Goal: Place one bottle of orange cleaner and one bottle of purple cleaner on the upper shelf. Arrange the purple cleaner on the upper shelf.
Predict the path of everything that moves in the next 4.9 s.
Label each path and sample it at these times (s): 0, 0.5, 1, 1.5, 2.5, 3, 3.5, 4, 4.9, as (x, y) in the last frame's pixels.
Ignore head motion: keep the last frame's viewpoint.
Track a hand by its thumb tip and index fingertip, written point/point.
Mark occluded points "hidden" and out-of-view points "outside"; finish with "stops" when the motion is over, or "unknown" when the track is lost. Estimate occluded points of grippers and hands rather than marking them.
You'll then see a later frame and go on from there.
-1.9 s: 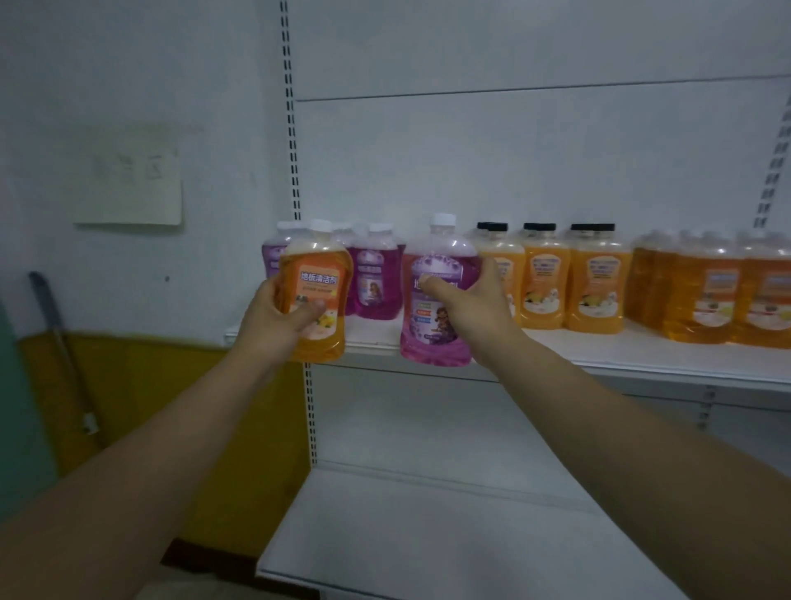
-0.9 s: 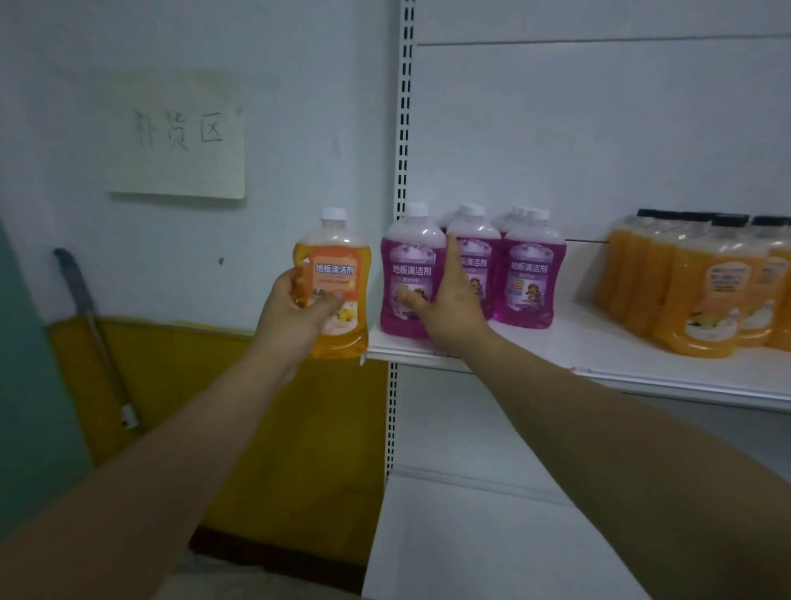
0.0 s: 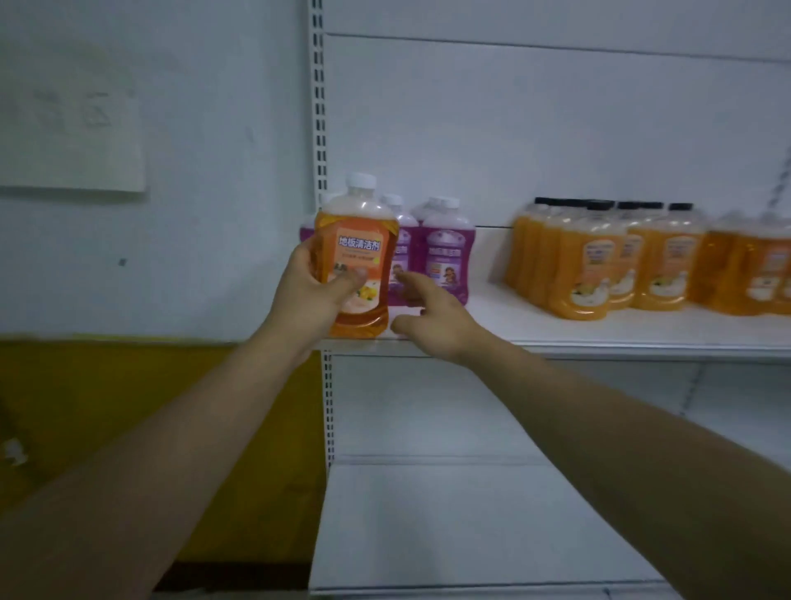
orange cleaner bottle with white cap: (356, 259) (699, 274) outside outside outside outside outside hidden hidden
purple cleaner bottle with white cap: (308, 241) (308, 241) (308, 241) (308, 241) (308, 241) (308, 241) (308, 241) (308, 241) (333, 260)
left hand: (367, 266)/(344, 241) (710, 285)/(658, 251) outside outside/(777, 264) outside/(751, 259) outside/(747, 282) (658, 318)/(607, 275) (429, 272)/(405, 236) (342, 247)/(336, 210)
right hand: (391, 320)/(396, 273) (685, 348)/(677, 316) outside outside outside outside (688, 245)/(660, 219) (461, 221)/(460, 202) (349, 182)/(369, 200)

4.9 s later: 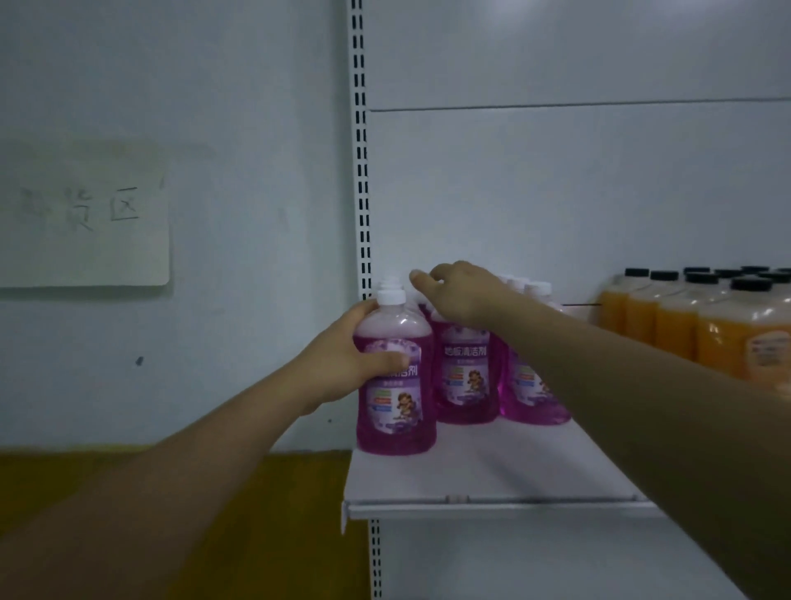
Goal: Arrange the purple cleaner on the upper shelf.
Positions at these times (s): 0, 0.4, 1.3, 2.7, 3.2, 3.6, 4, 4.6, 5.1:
purple cleaner bottle with white cap: (395, 374) (396, 374) (400, 374) (411, 383) (411, 383) (404, 373) (401, 373) stops
left hand: (410, 358)/(398, 307) (414, 353)/(387, 298) (422, 365)/(385, 304) (473, 307)/(464, 266) (453, 330)/(390, 250) (431, 388)/(365, 320) (428, 401)/(370, 332) (424, 401)/(361, 326) (540, 337)/(518, 276)
right hand: (410, 270)/(429, 286) (401, 283)/(426, 295) (423, 275)/(431, 281) (490, 276)/(488, 286) (511, 282)/(528, 263) (512, 309)/(537, 283) (521, 313)/(547, 282) (512, 327)/(538, 294) (571, 267)/(591, 238)

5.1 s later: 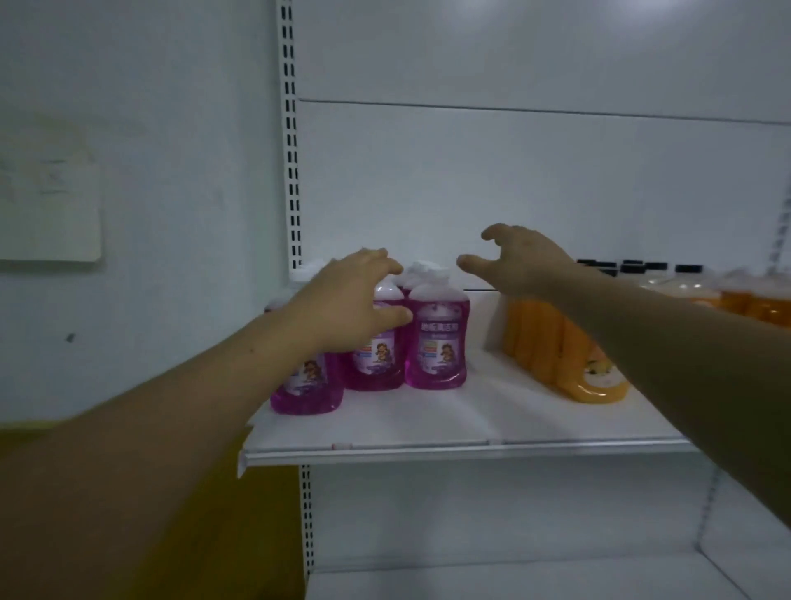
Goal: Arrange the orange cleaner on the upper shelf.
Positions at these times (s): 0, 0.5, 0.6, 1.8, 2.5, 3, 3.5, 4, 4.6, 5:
left hand: (413, 310)/(405, 259) (604, 317)/(565, 272) (616, 326)/(577, 274) (617, 348)/(560, 286) (618, 308)/(557, 264) (618, 307)/(572, 270) (642, 291)/(600, 256) (670, 280)/(633, 245) (649, 307)/(645, 251) (642, 294)/(614, 232)
right hand: (457, 253)/(483, 230) (597, 243)/(604, 239) (600, 252)/(602, 251) (597, 267)/(581, 265) (605, 256)/(591, 244) (605, 265)/(595, 248) (650, 250)/(640, 245) (669, 261)/(660, 243) (685, 308)/(658, 260) (680, 308)/(668, 249)

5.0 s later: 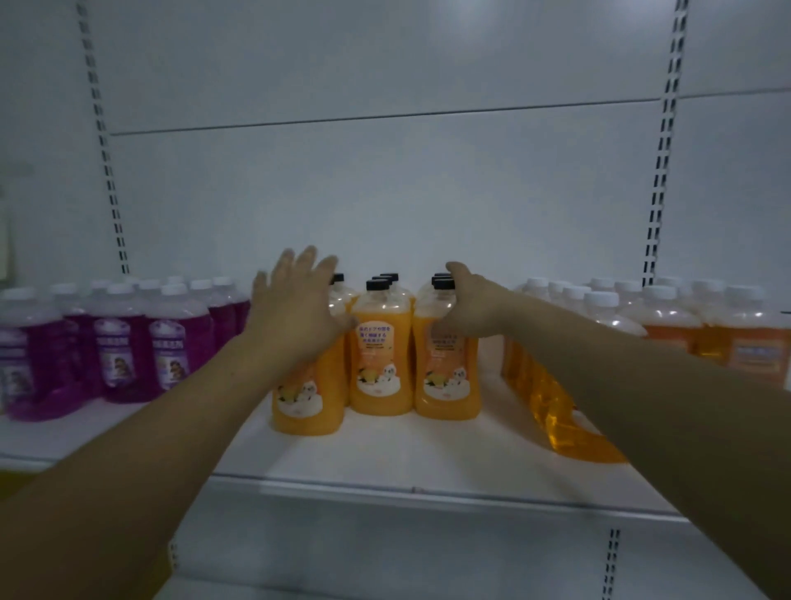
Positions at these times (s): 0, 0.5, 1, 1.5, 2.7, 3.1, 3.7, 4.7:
left hand: (359, 314)/(332, 245) (344, 356)/(288, 295) (334, 356)/(274, 288) (328, 383)/(281, 306) (555, 336)/(523, 286) (641, 392)/(575, 315) (631, 389)/(564, 315) (572, 281)/(572, 289)
right hand: (430, 331)/(450, 262) (412, 325)/(456, 276) (401, 319)/(453, 286) (399, 318)/(454, 287) (587, 270)/(606, 252) (614, 295)/(619, 269) (639, 326)/(629, 277) (593, 269)/(590, 258)

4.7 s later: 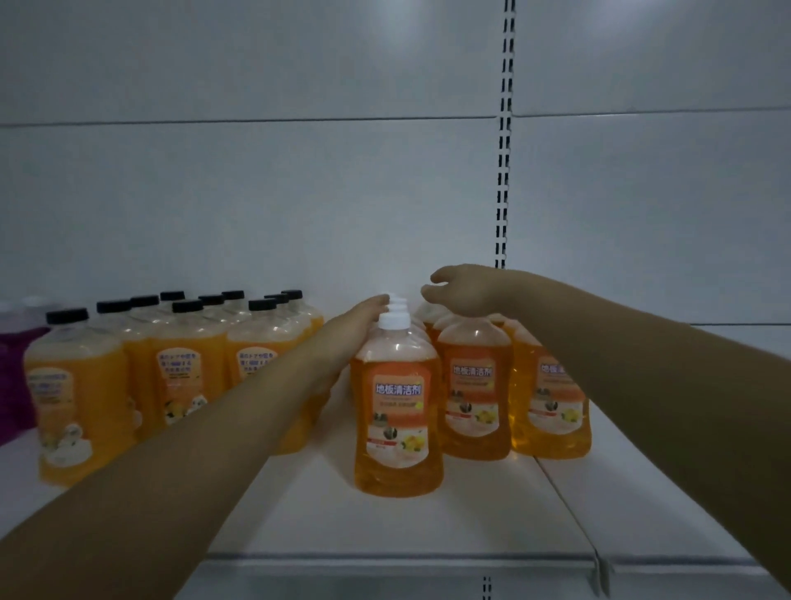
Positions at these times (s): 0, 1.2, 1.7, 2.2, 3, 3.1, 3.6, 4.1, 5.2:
left hand: (390, 299)/(400, 307) (390, 284)/(403, 304) (425, 382)/(402, 316) (423, 381)/(404, 321) (424, 385)/(407, 319) (425, 384)/(406, 317) (424, 386)/(402, 317) (421, 383)/(405, 318) (384, 312)/(400, 333)
right hand: (419, 285)/(430, 273) (408, 274)/(403, 262) (381, 283)/(373, 284) (391, 298)/(376, 294) (388, 292)/(380, 292) (386, 291)/(378, 292) (393, 293)/(382, 291) (402, 296)/(392, 292) (416, 272)/(421, 283)

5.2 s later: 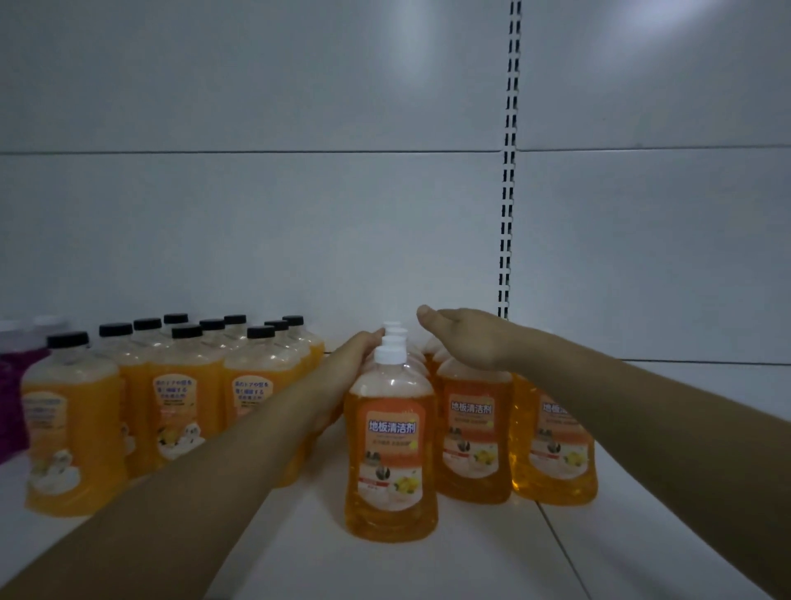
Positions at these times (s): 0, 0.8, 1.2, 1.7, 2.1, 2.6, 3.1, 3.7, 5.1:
left hand: (383, 343)/(399, 366) (386, 322)/(398, 346) (389, 312)/(406, 341) (390, 324)/(406, 330) (390, 329)/(407, 328) (393, 316)/(406, 320) (425, 424)/(365, 346) (425, 409)/(380, 340) (433, 397)/(404, 340)
right hand: (416, 304)/(422, 314) (467, 332)/(491, 322) (478, 330)/(496, 340) (479, 330)/(498, 351) (480, 331)/(498, 351) (480, 331)/(500, 337) (510, 369)/(564, 316) (553, 315)/(561, 327) (532, 308)/(522, 329)

